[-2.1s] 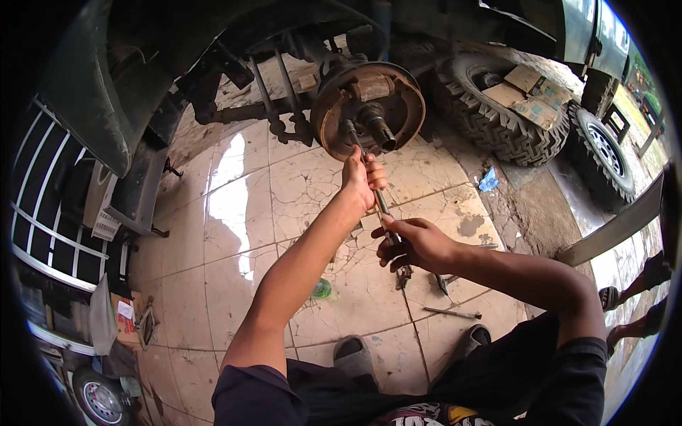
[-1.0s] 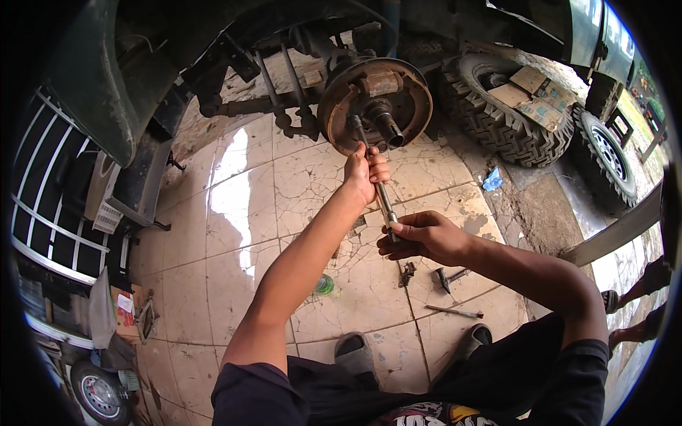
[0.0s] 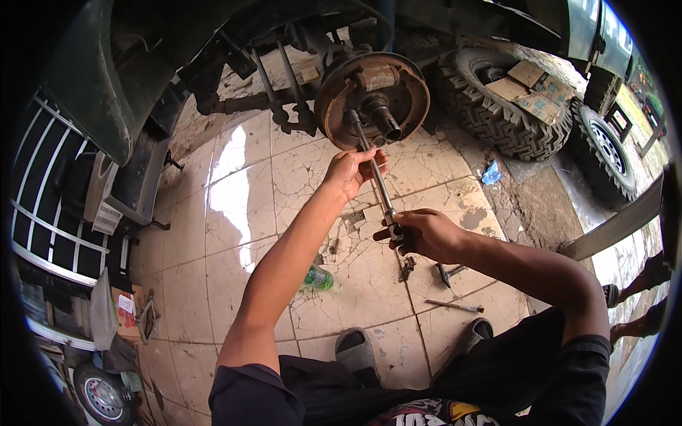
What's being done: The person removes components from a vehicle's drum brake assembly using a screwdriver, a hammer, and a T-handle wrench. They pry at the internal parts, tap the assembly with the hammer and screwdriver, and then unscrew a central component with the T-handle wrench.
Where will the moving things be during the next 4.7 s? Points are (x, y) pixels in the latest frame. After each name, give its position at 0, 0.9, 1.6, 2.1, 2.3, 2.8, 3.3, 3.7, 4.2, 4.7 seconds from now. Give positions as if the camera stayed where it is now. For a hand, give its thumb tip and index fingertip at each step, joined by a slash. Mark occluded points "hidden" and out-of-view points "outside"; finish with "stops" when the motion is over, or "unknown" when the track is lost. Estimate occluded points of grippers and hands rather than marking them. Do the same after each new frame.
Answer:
left hand: (373, 149)/(377, 149) (382, 157)/(381, 160) (378, 157)/(379, 159) (384, 160)/(383, 162) (380, 160)/(383, 161) (375, 153)/(381, 156) stops

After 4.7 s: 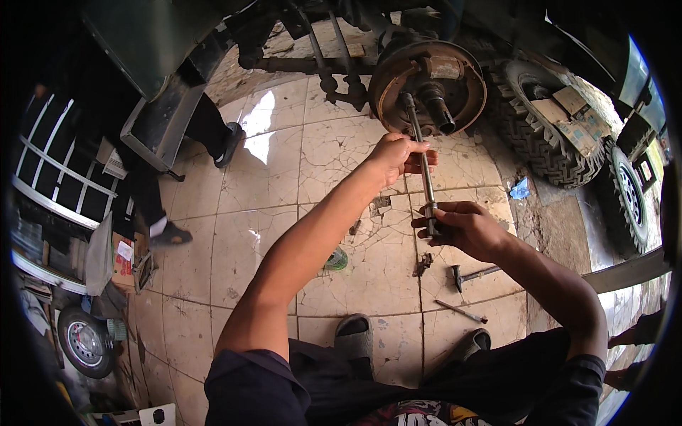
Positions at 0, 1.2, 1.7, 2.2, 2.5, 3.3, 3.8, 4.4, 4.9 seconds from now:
right hand: (437, 208)/(426, 213) (435, 211)/(432, 214) (432, 217)/(425, 215) (435, 218)/(426, 218) (432, 209)/(432, 213) (448, 199)/(433, 205) (433, 218)/(430, 220) stops

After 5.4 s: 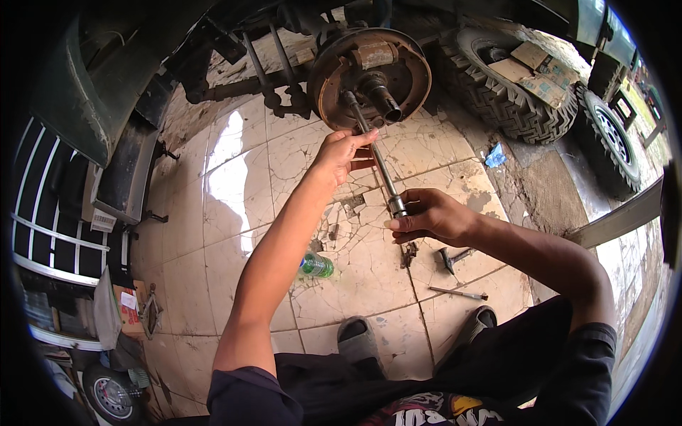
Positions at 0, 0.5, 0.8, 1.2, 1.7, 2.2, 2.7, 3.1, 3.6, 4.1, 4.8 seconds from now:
metal T-handle socket wrench: (378, 160) (377, 161) (375, 161) (375, 161) (378, 160) (377, 159) (381, 160) (376, 159) (374, 162) (384, 160) (396, 155)
left hand: (376, 131)/(375, 135) (373, 134)/(375, 140) (371, 130)/(379, 135) (368, 126)/(374, 128) (370, 122)/(374, 126) (362, 112)/(377, 120) (370, 117)/(378, 123) (355, 103)/(354, 110) (343, 101)/(353, 105) (345, 92)/(358, 96) (346, 91)/(353, 93)
right hand: (394, 220)/(391, 213) (391, 215)/(390, 223) (396, 206)/(391, 215) (394, 210)/(390, 215) (394, 206)/(397, 208) (394, 200)/(395, 204) (394, 195)/(392, 200) (382, 183)/(385, 192) (378, 173)/(374, 189) (389, 161)/(382, 176) (421, 163)/(387, 165)

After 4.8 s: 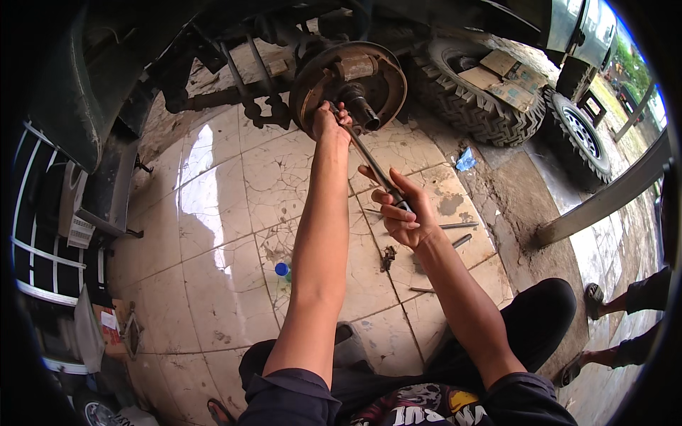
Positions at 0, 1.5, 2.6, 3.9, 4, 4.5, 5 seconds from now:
metal T-handle socket wrench: (373, 162) (362, 164) (369, 191) (393, 232) (394, 233) (419, 240) (418, 236)
small dark bolt: hidden hidden hidden (339, 201) (341, 207) (346, 224) (360, 246)
left hand: (322, 102)/(329, 104) (319, 103)/(332, 103) (326, 130)/(340, 132) (330, 194)/(334, 194) (332, 197)/(336, 198) (351, 220)/(350, 219) (365, 247)/(359, 241)
right hand: (400, 168)/(368, 171) (392, 187)/(371, 192) (382, 222)/(389, 235) (403, 247)/(415, 251) (405, 246)/(416, 248) (440, 234)/(445, 223) (434, 232)/(441, 220)

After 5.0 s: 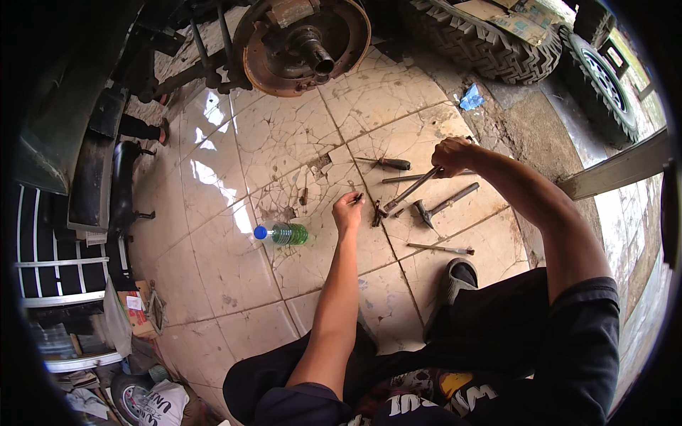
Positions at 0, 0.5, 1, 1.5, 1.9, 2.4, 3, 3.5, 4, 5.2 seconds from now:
black-handled screwdriver: (385, 162) (385, 162) (385, 162) (385, 162) (385, 162) (385, 162) (385, 162) (385, 162) (381, 164) (352, 53)
small dark bolt: (358, 197) (367, 209) hidden hidden hidden hidden hidden hidden hidden hidden
left hand: (364, 199)/(357, 192) (369, 216)/(362, 200) (365, 181)/(361, 168) (301, 99)/(293, 98) (270, 73)/(250, 79) (265, 63)/(250, 60) (277, 84)/(250, 73) (361, 150)/(352, 121) (378, 183)/(376, 162) (346, 81)/(357, 86)
right hand: (437, 181)/(445, 167) (431, 180)/(438, 168) (430, 186)/(434, 175) (434, 181)/(434, 180) (433, 182)/(432, 176) (366, 24)/(369, 12) (433, 183)/(433, 172) (419, 180)/(419, 169) (394, 177)/(393, 162) (364, 57)/(346, 66)

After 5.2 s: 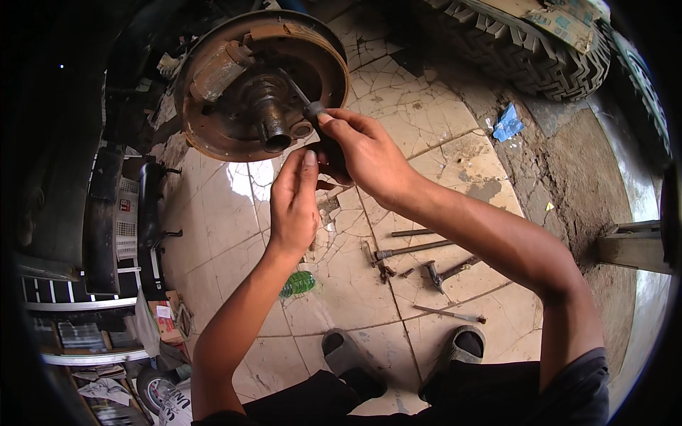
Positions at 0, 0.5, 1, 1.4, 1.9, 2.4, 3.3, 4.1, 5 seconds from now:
black-handled screwdriver: (313, 111) (299, 103) (296, 104) (289, 105) (308, 92) (302, 100) (304, 101) (304, 93) (319, 95)
left hand: (308, 154)/(330, 151) (300, 154)/(310, 142) (292, 159)/(300, 141) (277, 165)/(277, 147) (281, 117)/(275, 103) (288, 93)/(280, 80) (291, 94)/(283, 79) (313, 104)/(312, 66) (327, 95)/(322, 72)
right hand: (326, 118)/(312, 126) (321, 105)/(300, 123) (319, 107)/(284, 117) (309, 103)/(293, 115) (323, 83)/(314, 100) (314, 93)/(305, 112) (313, 91)/(307, 113) (323, 65)/(320, 98) (403, 147)/(409, 155)

